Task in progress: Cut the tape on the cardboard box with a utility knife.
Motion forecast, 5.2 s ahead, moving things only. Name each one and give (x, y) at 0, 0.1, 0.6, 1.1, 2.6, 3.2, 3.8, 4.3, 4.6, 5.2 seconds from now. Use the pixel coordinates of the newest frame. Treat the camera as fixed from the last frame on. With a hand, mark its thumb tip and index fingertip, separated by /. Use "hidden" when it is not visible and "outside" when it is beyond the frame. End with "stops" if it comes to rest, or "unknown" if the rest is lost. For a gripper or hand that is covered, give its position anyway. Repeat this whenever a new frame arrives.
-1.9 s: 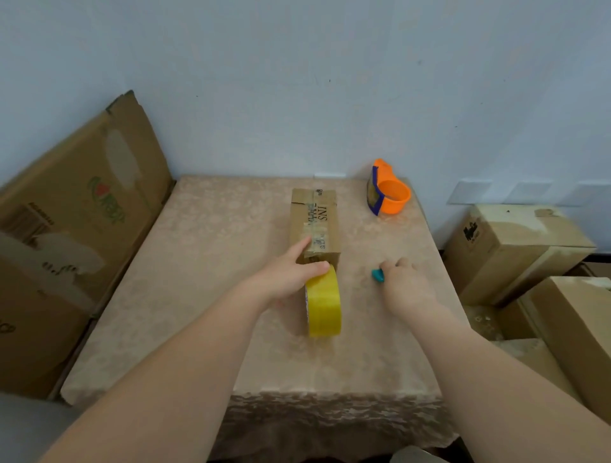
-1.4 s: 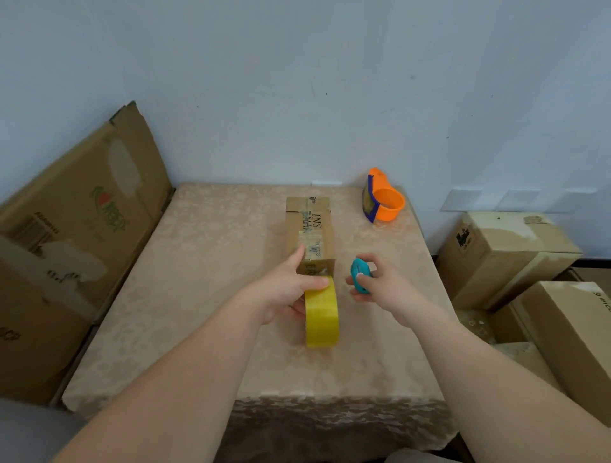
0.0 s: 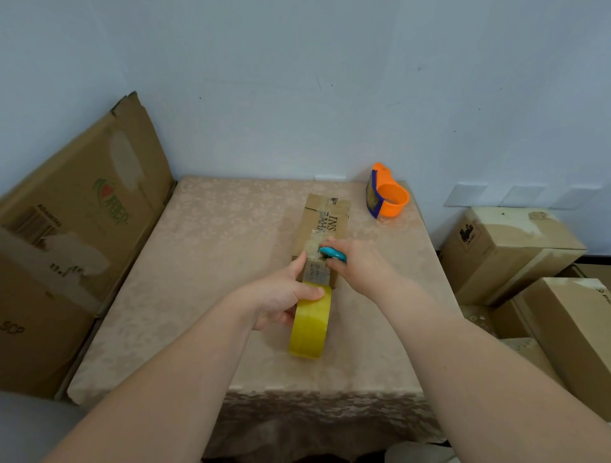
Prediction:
small teal utility knife: (333, 254) (333, 253) (333, 251) (333, 239) (316, 256) (310, 262) (311, 262) (309, 264) (306, 265) (320, 266)
right hand: (328, 259)/(320, 237) (327, 259)/(320, 237) (326, 254)/(319, 235) (329, 242)/(322, 222) (314, 255)/(321, 254) (306, 261)/(303, 254) (308, 260)/(301, 252) (309, 259)/(299, 250) (305, 259)/(298, 253) (323, 260)/(314, 251)

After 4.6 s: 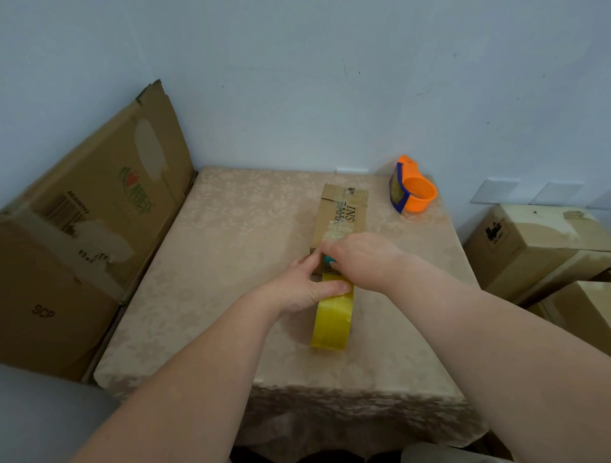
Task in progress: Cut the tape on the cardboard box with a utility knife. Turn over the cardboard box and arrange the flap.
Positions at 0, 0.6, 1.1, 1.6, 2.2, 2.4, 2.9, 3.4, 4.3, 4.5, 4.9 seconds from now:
small cardboard box: (340, 225) (340, 225) (340, 225) (340, 225) (340, 225) (340, 225) (339, 229) (347, 268) (345, 306) stops
yellow tape roll: (332, 312) (332, 313) (331, 311) (330, 313) (253, 277) (240, 285) stops
small teal utility knife: (330, 260) (345, 261) (373, 273) (377, 289) (378, 293) (378, 293) (378, 293) hidden hidden hidden hidden
left hand: (352, 288)/(332, 246) (352, 288)/(326, 239) (353, 281)/(327, 236) (352, 287)/(338, 276) (274, 267)/(263, 233) (262, 279)/(262, 253) (330, 270)/(319, 209) (331, 278)/(330, 227) (344, 303)/(352, 251) (352, 306)/(359, 254) (351, 321)/(360, 267)
right hand: (329, 253)/(321, 247) (347, 255)/(338, 245) (379, 273)/(378, 269) (373, 261)/(375, 252) (358, 246)/(362, 233) (358, 253)/(357, 228) (357, 264)/(366, 213) (353, 308)/(370, 219) (351, 358)/(356, 252) (358, 357)/(358, 255) (360, 355)/(357, 255)

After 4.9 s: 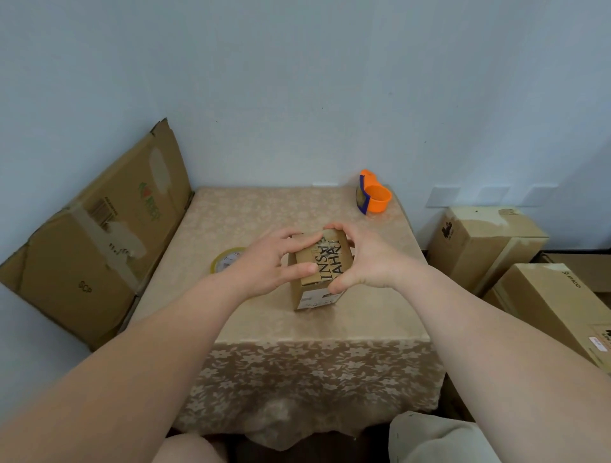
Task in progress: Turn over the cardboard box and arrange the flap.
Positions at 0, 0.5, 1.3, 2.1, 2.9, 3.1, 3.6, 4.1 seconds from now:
small cardboard box: (320, 267) (318, 267) (323, 270) (325, 268) (327, 272) (328, 272) (330, 274) (318, 267)
left hand: (319, 266)/(324, 232) (330, 264)/(321, 209) (336, 273)/(338, 228) (342, 267)/(338, 223) (338, 293)/(330, 238) (341, 298)/(338, 250) (349, 300)/(346, 249) (304, 232)/(301, 245)
right hand: (328, 293)/(323, 229) (326, 293)/(323, 224) (331, 296)/(327, 232) (333, 300)/(329, 238) (332, 307)/(331, 238) (337, 308)/(335, 241) (338, 313)/(337, 242) (325, 307)/(327, 233)

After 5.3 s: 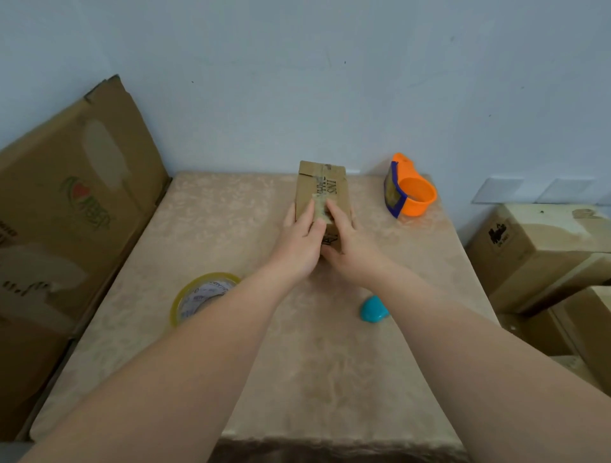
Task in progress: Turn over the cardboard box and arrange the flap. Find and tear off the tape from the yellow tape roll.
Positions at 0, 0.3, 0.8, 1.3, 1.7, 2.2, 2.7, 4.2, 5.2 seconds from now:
yellow tape roll: (208, 304) (208, 304) (213, 318) (234, 313) (264, 354) (294, 349) (325, 343) (297, 352) (304, 328)
left hand: (321, 216)/(313, 195) (318, 225)/(306, 203) (250, 279)/(243, 278) (250, 304)/(236, 311) (221, 306)/(232, 350) (256, 325)/(300, 339) (293, 334)/(314, 323) (280, 321)/(289, 310) (318, 374)/(312, 363)
right hand: (320, 247)/(328, 198) (331, 254)/(337, 201) (328, 295)/(327, 283) (286, 322)/(287, 316) (292, 304)/(274, 316) (328, 330)/(304, 333) (352, 317)/(340, 326) (315, 339)/(296, 345) (332, 324)/(312, 320)

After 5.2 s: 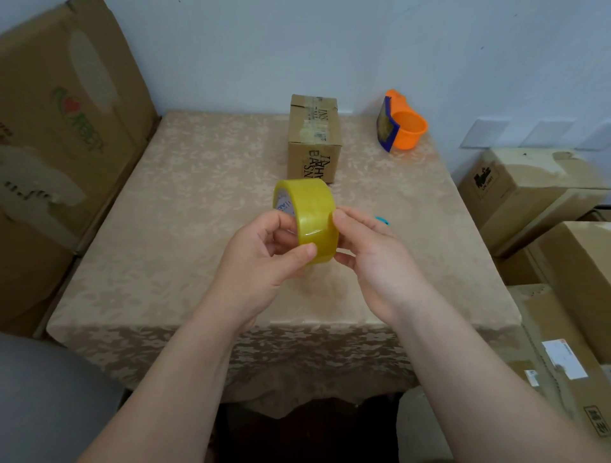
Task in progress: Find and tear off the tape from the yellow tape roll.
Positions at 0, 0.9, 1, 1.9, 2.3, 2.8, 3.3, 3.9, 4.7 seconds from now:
yellow tape roll: (305, 221) (305, 227) (305, 227) (282, 217) (305, 226) (306, 230) (305, 225) (287, 216) (298, 237)
left hand: (320, 249)/(314, 235) (334, 260)/(317, 256) (335, 261)/(321, 256) (303, 245)/(291, 245) (322, 250)/(307, 246) (336, 263)/(315, 265) (319, 250)/(305, 251) (310, 247)/(296, 246) (310, 247)/(296, 250)
right hand: (331, 213)/(312, 212) (340, 225)/(313, 222) (340, 227)/(313, 220) (327, 228)/(323, 189) (329, 212)/(310, 216) (345, 225)/(325, 224) (324, 244)/(303, 216) (335, 227)/(333, 182) (330, 225)/(323, 222)

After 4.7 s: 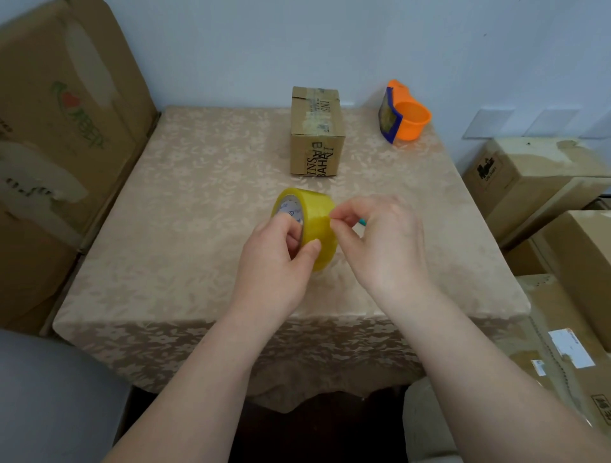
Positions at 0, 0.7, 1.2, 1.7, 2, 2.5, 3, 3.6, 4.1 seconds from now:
yellow tape roll: (305, 229) (325, 248) (319, 256) (320, 258) (319, 255) (322, 258) (314, 260) stops
left hand: (316, 239)/(302, 242) (325, 239)/(308, 207) (307, 224)/(311, 221) (304, 225)/(300, 228) (305, 219)/(298, 225) (312, 223)/(312, 225) (310, 209)/(301, 215) (302, 217)/(301, 206) (304, 220)/(310, 207)
right hand: (337, 216)/(329, 213) (336, 215)/(337, 219) (325, 215)/(330, 223) (321, 218)/(325, 222) (317, 221)/(315, 212) (330, 218)/(330, 225) (326, 206)/(323, 215) (327, 215)/(344, 206) (322, 218)/(319, 206)

